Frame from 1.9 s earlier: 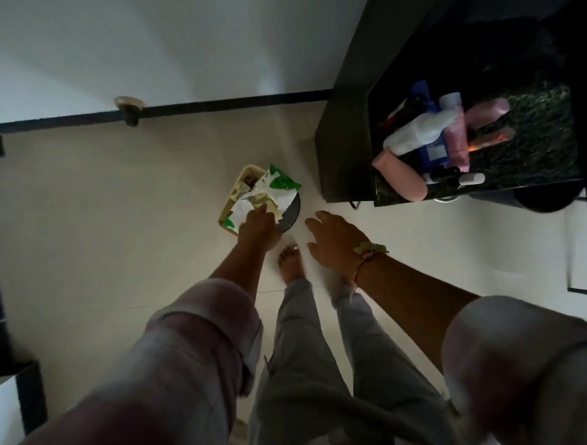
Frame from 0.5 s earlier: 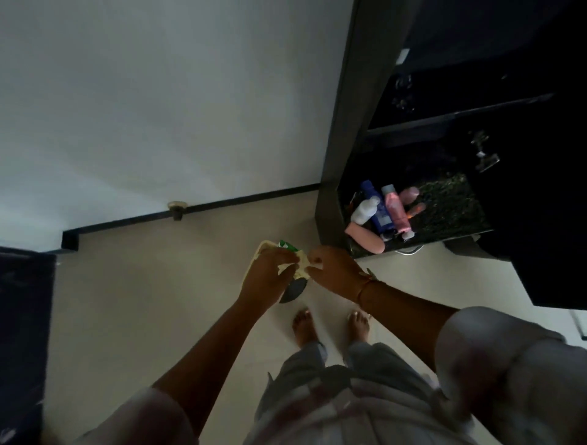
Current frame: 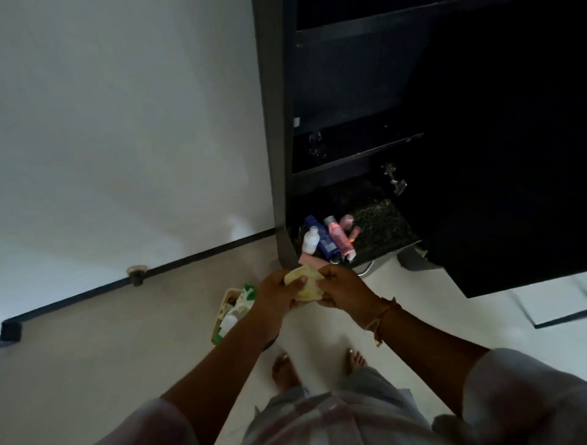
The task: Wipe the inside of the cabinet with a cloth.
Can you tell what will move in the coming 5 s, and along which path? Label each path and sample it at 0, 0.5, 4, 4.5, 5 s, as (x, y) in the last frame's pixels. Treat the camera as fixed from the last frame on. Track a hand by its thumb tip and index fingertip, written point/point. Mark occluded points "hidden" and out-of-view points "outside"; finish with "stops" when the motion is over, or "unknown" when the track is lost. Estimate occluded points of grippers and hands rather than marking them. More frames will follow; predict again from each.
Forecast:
pale yellow cloth: (306, 283) (391, 280) (398, 223) (400, 228) (390, 250)
left hand: (303, 280)/(303, 277) (384, 280)/(382, 277) (379, 255)/(380, 233) (380, 257)/(378, 233) (379, 269)/(375, 243)
right hand: (318, 281)/(314, 275) (396, 282)/(396, 280) (401, 231)/(396, 222) (404, 232)/(396, 228) (398, 257)/(388, 251)

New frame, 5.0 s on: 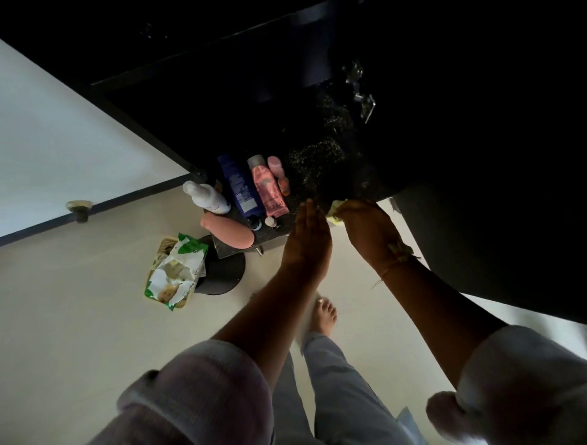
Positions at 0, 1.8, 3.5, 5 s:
pale yellow cloth: (336, 212) (305, 169) (346, 150) (338, 200)
left hand: (313, 240)/(313, 202) (312, 231)/(311, 202) (316, 246)/(305, 210) (319, 250)/(311, 217)
right hand: (346, 224)/(333, 213) (308, 177)/(302, 175) (356, 158)/(347, 162) (348, 206)/(336, 196)

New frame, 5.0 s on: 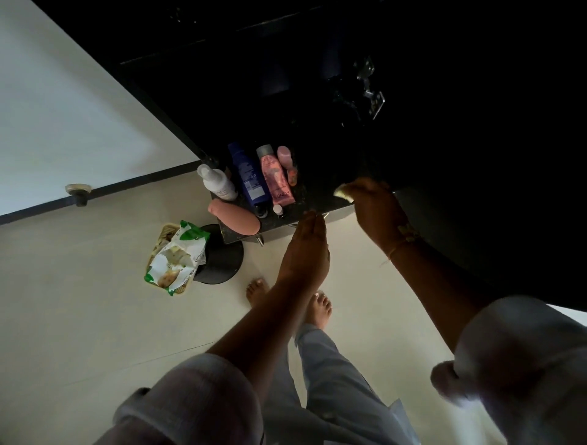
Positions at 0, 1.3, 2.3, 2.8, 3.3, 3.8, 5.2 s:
pale yellow cloth: (343, 193) (351, 201) (368, 178) (341, 170) (364, 174) (329, 227) (177, 258)
left hand: (323, 240)/(317, 208) (325, 232)/(322, 193) (322, 233)/(322, 194) (322, 233)/(322, 195) (322, 234)/(323, 196) (326, 254)/(320, 219) (164, 267)/(164, 262)
right hand: (353, 198)/(341, 189) (349, 208)/(345, 204) (370, 186)/(373, 181) (345, 176)/(341, 175) (374, 181)/(376, 179) (333, 233)/(329, 230) (184, 277)/(183, 268)

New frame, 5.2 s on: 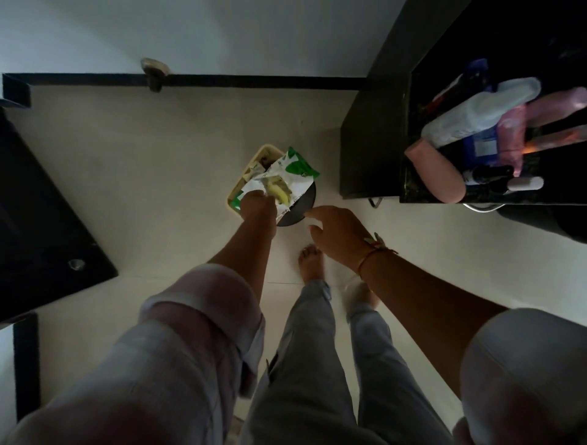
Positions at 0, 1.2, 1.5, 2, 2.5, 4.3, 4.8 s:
slim orange cosmetic tube: (555, 139) (555, 139) (555, 139) (571, 143) outside hidden hidden
nail polish bottle with white cap: (518, 184) (518, 184) (523, 184) (532, 183) outside hidden hidden
left hand: (275, 199)/(275, 194) (578, 219)/(581, 187) (562, 190)/(562, 160) (559, 188)/(561, 176) outside unknown
right hand: (313, 224)/(307, 210) outside outside outside outside unknown

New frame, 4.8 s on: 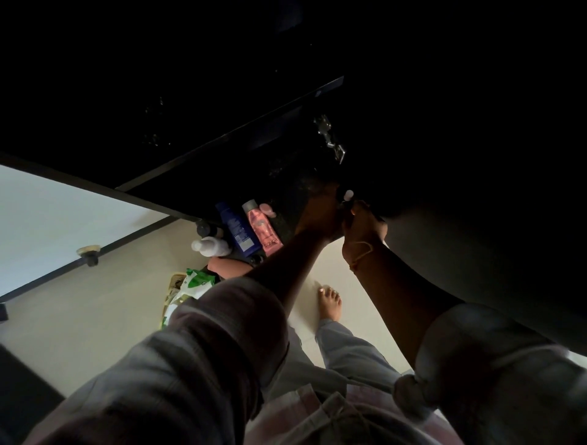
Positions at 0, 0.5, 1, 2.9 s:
small pink roll-on bottle: (268, 210) (268, 210) (269, 212) (336, 176)
pink tube with silver cap: (262, 228) (262, 228) (262, 228) (251, 220)

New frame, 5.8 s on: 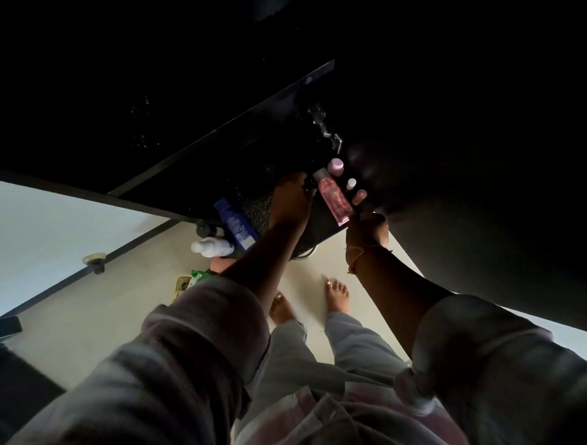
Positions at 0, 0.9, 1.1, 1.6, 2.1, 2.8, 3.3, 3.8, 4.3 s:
blue lotion bottle: (237, 226) (237, 226) (236, 228) (237, 232) (297, 223) (315, 207) stops
peach bottle: (221, 264) (231, 274) (233, 273) (235, 272) (271, 260) (295, 212) stops
left hand: (312, 186)/(305, 177) (228, 273)/(213, 278) (229, 270)/(220, 278) (237, 271)/(235, 278) (277, 260)/(269, 263) (300, 212)/(292, 213) (295, 216)/(289, 209) (272, 266)/(263, 257) (206, 266)/(195, 265)
right hand: (358, 206)/(355, 211) (249, 242)/(263, 246) (243, 243)/(260, 242) (245, 253)/(261, 252) (300, 245)/(306, 252) (326, 219)/(332, 227) (328, 220)/(338, 228) (296, 242)/(306, 245) (232, 261)/(241, 252)

